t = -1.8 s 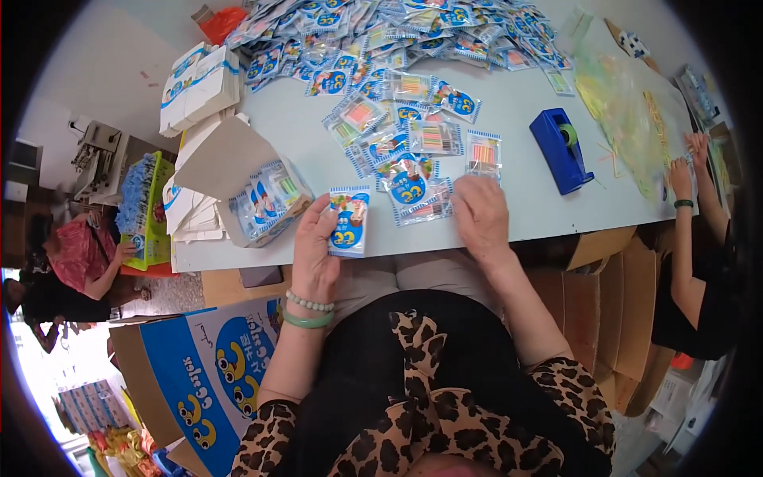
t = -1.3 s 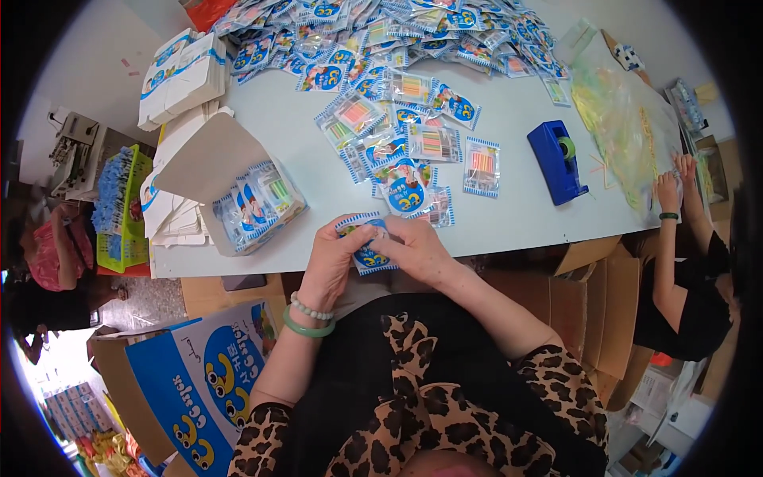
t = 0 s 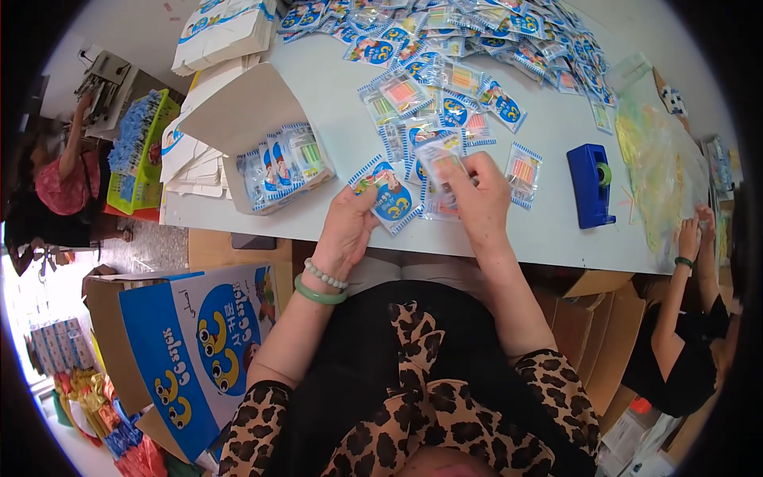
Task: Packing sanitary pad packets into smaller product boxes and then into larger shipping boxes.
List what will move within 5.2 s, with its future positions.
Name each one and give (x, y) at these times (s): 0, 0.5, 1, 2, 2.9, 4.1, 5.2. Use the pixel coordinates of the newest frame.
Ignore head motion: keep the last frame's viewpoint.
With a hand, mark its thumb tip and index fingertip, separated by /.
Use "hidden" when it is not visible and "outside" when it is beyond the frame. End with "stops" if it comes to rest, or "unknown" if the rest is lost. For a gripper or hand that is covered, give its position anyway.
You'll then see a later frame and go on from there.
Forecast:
stack of blue packets: (386, 196) (391, 204) (393, 207) (398, 206) (390, 204) (378, 203) (384, 204)
blue and clear packet: (442, 161) (391, 204) (392, 207) hidden hidden hidden hidden
blue and clear packet: hidden (439, 156) (445, 201) (400, 209) (390, 207) hidden hidden
clear packet with orange contents: (522, 174) (522, 174) (522, 174) (522, 170) (437, 193) (373, 202) hidden
blue and clear packet: hidden hidden hidden (450, 162) (450, 162) (427, 164) (379, 200)
left hand: (377, 186)/(384, 171) (386, 186)/(394, 173) (386, 189)/(393, 175) (398, 185)/(401, 180) (395, 183)/(393, 168) (375, 185)/(378, 172) (380, 188)/(385, 179)
right hand: (438, 171)/(456, 181) (452, 158)/(469, 158) (456, 209)/(470, 193) (506, 173)/(526, 177) (430, 193)/(430, 180) (434, 160)/(440, 154) (514, 96)/(524, 104)

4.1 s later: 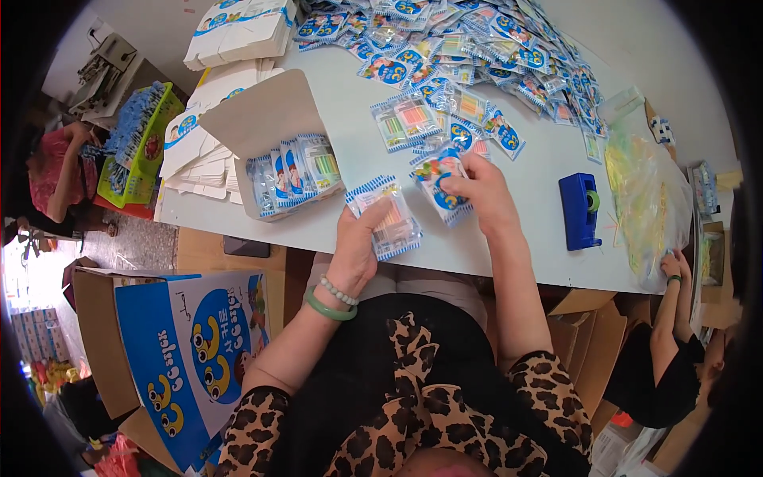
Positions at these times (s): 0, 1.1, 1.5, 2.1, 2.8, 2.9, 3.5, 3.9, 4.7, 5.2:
blue and clear packet: (444, 185) (397, 215) (396, 217) (394, 221) hidden hidden hidden hidden hidden hidden
blue and clear packet: (503, 132) (519, 138) (463, 132) (476, 185) (384, 225) (378, 226) (379, 228) hidden hidden hidden
clear packet with pink contents: (414, 116) (414, 116) (414, 116) (414, 116) (414, 116) (414, 116) (443, 182) (444, 186) (462, 189) (461, 208)
blue and clear packet: (460, 136) (460, 136) (460, 136) (460, 136) (460, 136) (460, 136) (476, 178) (510, 194) stops
left hand: (385, 200)/(387, 188) (390, 204)/(393, 196) (391, 205)/(392, 195) (387, 193)/(392, 191) (387, 201)/(384, 189) (378, 202)/(378, 193) (383, 209)/(381, 201) stops
right hand: (443, 182)/(448, 176) (517, 126)/(524, 134) (467, 115)/(476, 110) (479, 198)/(482, 178) (396, 222)/(396, 202) (408, 185)/(410, 163) (473, 209)/(451, 192) (457, 197)/(462, 191) (461, 187)/(480, 191) (461, 220)/(479, 209)

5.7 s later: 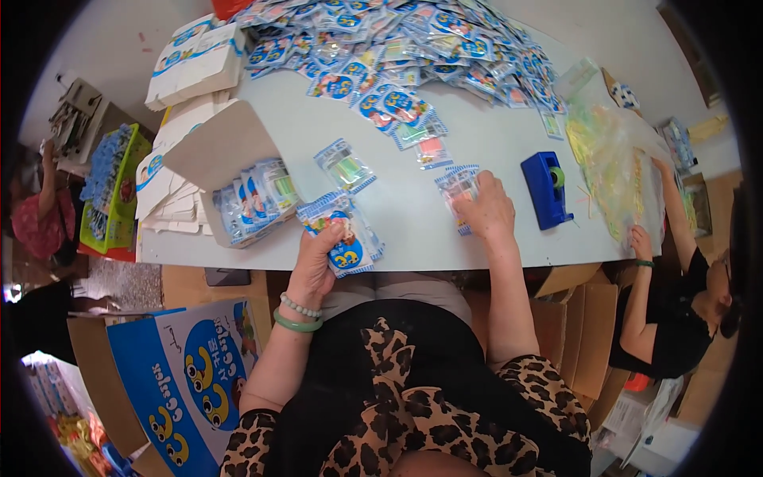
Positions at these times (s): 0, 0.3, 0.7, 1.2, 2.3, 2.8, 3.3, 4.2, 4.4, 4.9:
stack of blue packets: (341, 235) (344, 244) (332, 238) (344, 236) (323, 237) (339, 229) (364, 216) (243, 175) (248, 179) (252, 188)
clear packet with pink contents: (460, 194) (387, 177) (336, 168) hidden (398, 131) (420, 198) (389, 210) hidden hidden hidden
left hand: (339, 224)/(340, 217) (353, 233)/(351, 221) (326, 224)/(327, 218) (354, 224)/(353, 219) (336, 231)/(339, 225) (350, 215)/(345, 204) (368, 213)/(344, 189) (250, 179)/(229, 166) (252, 174)/(222, 161) (239, 189)/(219, 179)
right hand: (454, 204)/(476, 188) (380, 183)/(388, 184) (340, 178)/(351, 152) (423, 109)/(432, 96) (401, 153)/(410, 134) (411, 212)/(404, 184) (379, 224)/(376, 198) (270, 195)/(279, 149) (279, 194)/(275, 138) (277, 187)/(262, 160)

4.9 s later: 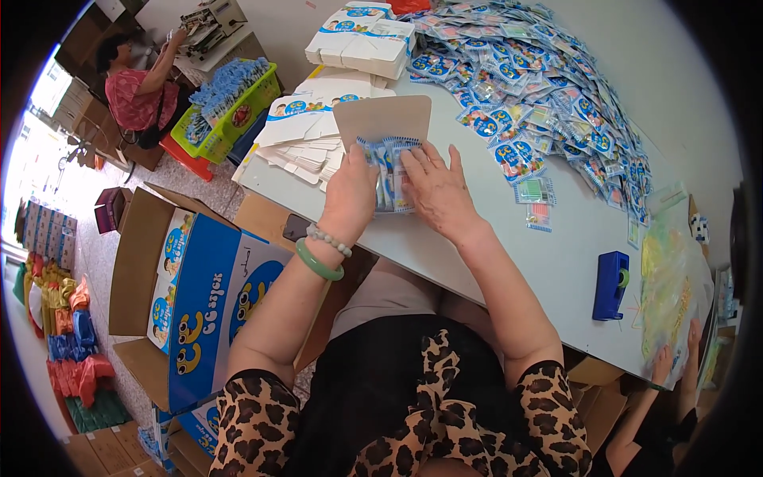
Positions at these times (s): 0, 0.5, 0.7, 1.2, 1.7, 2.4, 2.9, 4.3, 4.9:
left hand: (376, 169)/(360, 151) (380, 174)/(367, 168) (381, 174)/(372, 161) (389, 174)/(381, 165) (391, 195)/(382, 169) (386, 189)/(382, 166) (379, 176)/(380, 166) (399, 175)/(395, 164) (404, 186)/(400, 173)
right hand: (409, 184)/(408, 155) (408, 182)/(406, 159) (398, 178)/(395, 152) (412, 174)/(408, 151) (443, 187)/(441, 166) (406, 205)/(408, 170) (417, 198)/(410, 171) (419, 205)/(417, 181) (432, 196)/(426, 169)

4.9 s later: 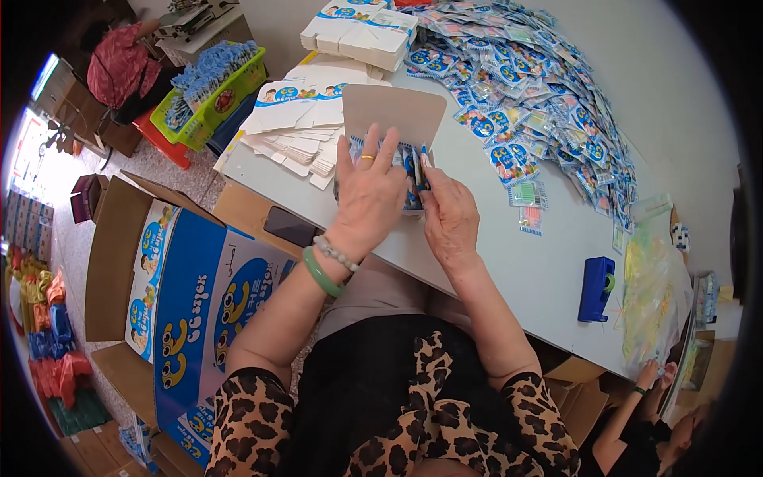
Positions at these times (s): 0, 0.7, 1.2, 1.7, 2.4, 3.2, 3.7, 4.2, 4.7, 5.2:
small white and blue product box: (389, 154) (389, 154) (389, 154) (389, 154) (389, 154) (389, 154) (429, 186) (446, 192) (442, 189) (440, 183)
left hand: (402, 183)/(398, 170) (404, 189)/(390, 191) (391, 184)/(382, 186) (403, 182)/(401, 164) (357, 175)/(351, 174) (345, 171)/(341, 170) (389, 178)/(397, 167) (400, 191)/(394, 183) (413, 185)/(411, 185) (414, 186)/(412, 182)
right hand: (430, 195)/(427, 167) (425, 201)/(430, 169) (415, 205)/(414, 182) (427, 195)/(427, 175) (386, 176)/(367, 158) (415, 175)/(403, 155) (464, 192)/(459, 176) (417, 233)/(414, 210) (423, 237)/(419, 201) (417, 226)/(425, 192)

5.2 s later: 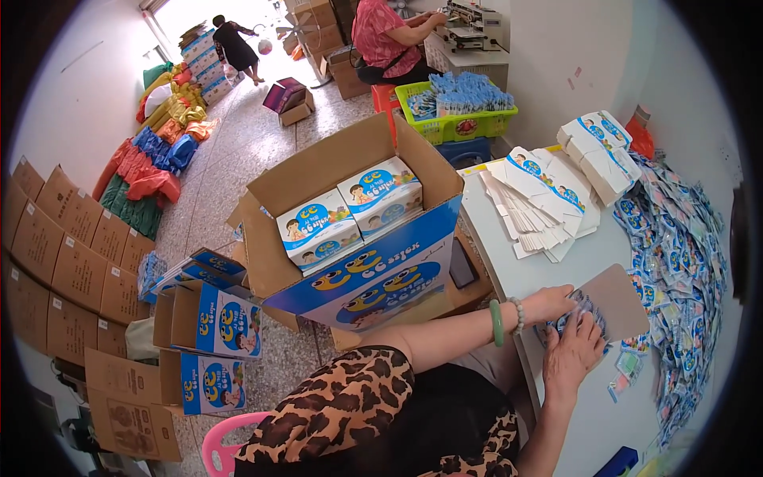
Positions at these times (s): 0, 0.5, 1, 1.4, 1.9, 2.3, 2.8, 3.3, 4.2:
small white and blue product box: (593, 312) (595, 318) (586, 332) (584, 330) (574, 332) (578, 336) (568, 344) stops
left hand: (571, 303)/(568, 300) (561, 317)/(559, 301) (565, 363)/(591, 348) (562, 360)/(587, 335) (561, 307)/(573, 292) (561, 315)/(568, 292) (557, 311)/(568, 311) (537, 365)/(572, 339) (551, 365)/(574, 350)
right hand: (556, 332)/(578, 312) (558, 349)/(567, 333) (595, 353)/(607, 338) (583, 345)/(595, 328) (581, 343)/(594, 323) (581, 343)/(595, 325) (582, 345)/(581, 332) (590, 353)/(589, 340) (572, 382)/(586, 355)

